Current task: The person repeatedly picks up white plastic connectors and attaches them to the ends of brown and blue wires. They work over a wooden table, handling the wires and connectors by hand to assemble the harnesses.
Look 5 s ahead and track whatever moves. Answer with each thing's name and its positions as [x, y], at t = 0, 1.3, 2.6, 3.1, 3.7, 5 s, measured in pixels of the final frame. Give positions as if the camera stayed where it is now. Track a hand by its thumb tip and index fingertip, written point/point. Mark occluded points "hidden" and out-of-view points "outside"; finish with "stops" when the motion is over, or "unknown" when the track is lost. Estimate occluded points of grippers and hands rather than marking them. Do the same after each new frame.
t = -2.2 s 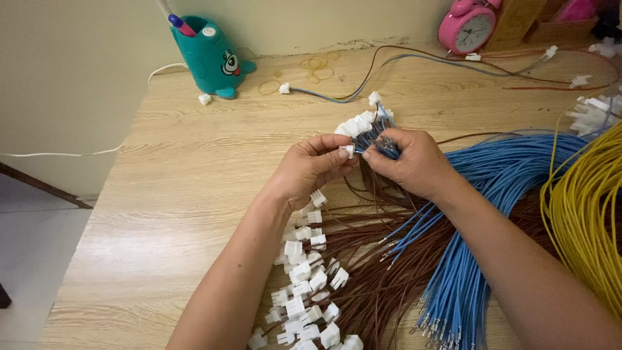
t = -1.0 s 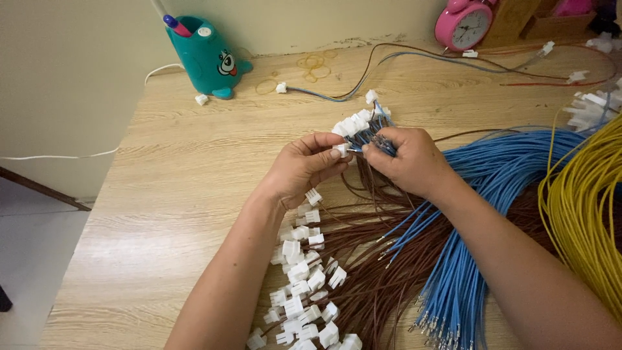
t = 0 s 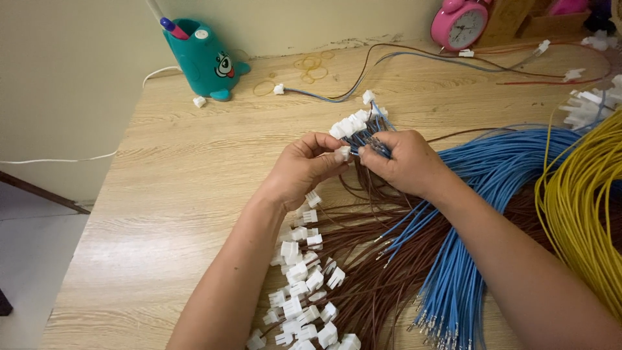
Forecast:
white connector on brown wire: [343, 153] [347, 154] [328, 147] [334, 150] [335, 149] hidden
white connector on brown wire: [313, 199] [313, 199] [313, 199] [313, 199] [315, 166] [337, 144]
left hand: [343, 158]/[338, 146] [347, 157]/[349, 145] [348, 143]/[349, 138] [307, 192]/[309, 169] [314, 169]/[320, 160] [338, 148]/[339, 131]
right hand: [365, 147]/[379, 165] [358, 152]/[362, 149] [353, 152]/[364, 159] [357, 148]/[360, 145] [356, 146]/[359, 148] [360, 139]/[365, 146]

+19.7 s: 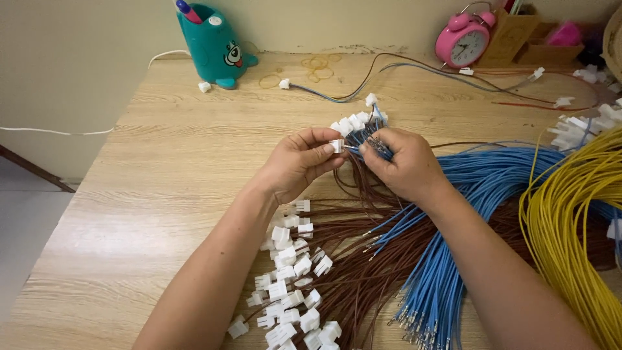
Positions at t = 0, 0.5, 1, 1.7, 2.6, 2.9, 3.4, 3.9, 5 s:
white connector on brown wire: hidden hidden hidden [304, 205] hidden hidden [339, 145] [342, 147] [344, 147]
left hand: [332, 149]/[337, 137] [341, 154]/[345, 141] [343, 154]/[346, 138] [306, 216]/[305, 194] [348, 152]/[352, 149] [346, 150]/[353, 149] [339, 147]/[343, 136] [339, 142]/[338, 132] [340, 148]/[342, 133]
right hand: [364, 147]/[372, 152] [358, 147]/[371, 155] [354, 144]/[362, 148] [352, 162]/[364, 156] [356, 160]/[362, 162] [364, 152]/[365, 151] [367, 148]/[372, 144] [370, 145]/[372, 153] [366, 144]/[375, 155]

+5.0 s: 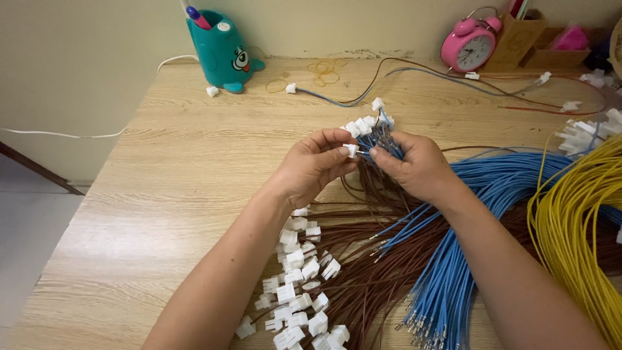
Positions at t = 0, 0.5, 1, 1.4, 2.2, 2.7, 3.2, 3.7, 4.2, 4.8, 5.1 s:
left hand: [348, 151]/[349, 136] [354, 157]/[355, 144] [364, 148]/[364, 138] [355, 152]/[357, 153] [312, 207]/[312, 197] [329, 178]/[331, 170] [338, 155]/[347, 144] [345, 156]/[353, 146] [354, 158]/[357, 150] [354, 159]/[358, 148] [350, 155]/[355, 144]
right hand: [373, 148]/[382, 159] [366, 150]/[371, 156] [362, 163]/[362, 158] [367, 160]/[374, 160] [366, 154]/[372, 160] [365, 152]/[372, 157] [377, 146]/[381, 159] [373, 152]/[376, 164] [372, 152]/[376, 165] [373, 151]/[381, 169] [369, 148]/[376, 159]

